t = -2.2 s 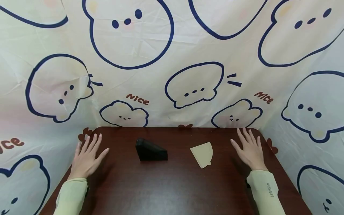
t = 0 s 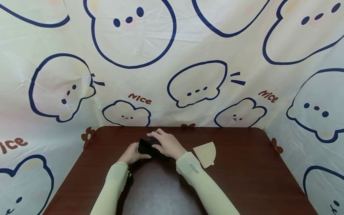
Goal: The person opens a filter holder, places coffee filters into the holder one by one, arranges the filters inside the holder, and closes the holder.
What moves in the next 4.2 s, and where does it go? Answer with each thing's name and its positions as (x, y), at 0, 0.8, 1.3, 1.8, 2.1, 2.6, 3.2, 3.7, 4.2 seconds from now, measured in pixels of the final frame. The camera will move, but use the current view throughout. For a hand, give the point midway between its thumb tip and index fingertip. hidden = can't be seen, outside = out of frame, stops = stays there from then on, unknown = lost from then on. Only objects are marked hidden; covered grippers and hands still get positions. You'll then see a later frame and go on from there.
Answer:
beige paper coffee filter: (206, 154) (206, 154) (206, 154) (206, 154) (206, 154) (206, 154) (206, 154) (199, 148) (200, 148)
right hand: (146, 141) (164, 138) (180, 140) (185, 139) (185, 139) (191, 136) (206, 139) (205, 145) (206, 147)

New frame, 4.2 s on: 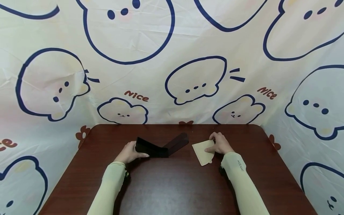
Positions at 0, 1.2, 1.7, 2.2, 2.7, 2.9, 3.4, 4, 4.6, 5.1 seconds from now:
beige paper coffee filter: (204, 152) (205, 149) (204, 146) (205, 142) (203, 138) (203, 137) (192, 130) (185, 119) (168, 118) (155, 126)
right hand: (204, 145) (204, 144) (205, 139) (207, 134) (207, 136) (208, 135) (207, 130) (198, 119) (180, 119) (161, 123)

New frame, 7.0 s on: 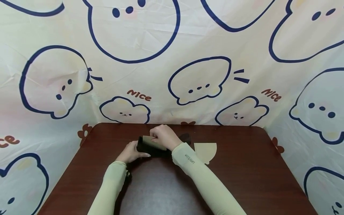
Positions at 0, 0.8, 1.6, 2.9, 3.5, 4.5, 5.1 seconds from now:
right hand: (148, 140) (146, 141) (145, 140) (201, 128) (208, 142) (208, 147) (207, 146)

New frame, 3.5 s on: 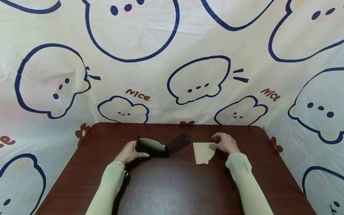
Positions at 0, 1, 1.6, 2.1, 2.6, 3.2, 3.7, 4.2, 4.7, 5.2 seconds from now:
beige paper coffee filter: (204, 152) (203, 152) (204, 151) (203, 147) (204, 140) (202, 127) (197, 121) (184, 118) (167, 122) (158, 129)
right hand: (208, 142) (207, 146) (206, 146) (206, 142) (207, 136) (211, 125) (202, 115) (188, 112) (169, 117) (157, 124)

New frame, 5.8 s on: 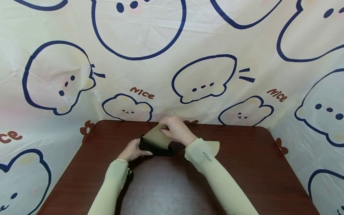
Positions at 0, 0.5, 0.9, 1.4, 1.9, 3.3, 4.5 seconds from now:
beige paper coffee filter: (158, 137) (156, 139) (154, 141) (150, 141) (149, 140) (151, 141) (155, 143)
right hand: (156, 130) (150, 134) (147, 136) (146, 140) (146, 142) (149, 139) (204, 133)

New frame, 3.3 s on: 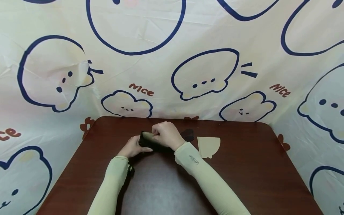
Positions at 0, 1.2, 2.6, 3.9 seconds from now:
beige paper coffee filter: (208, 147) (208, 147) (209, 146) (213, 132)
right hand: (149, 136) (205, 130) (210, 144) (215, 128)

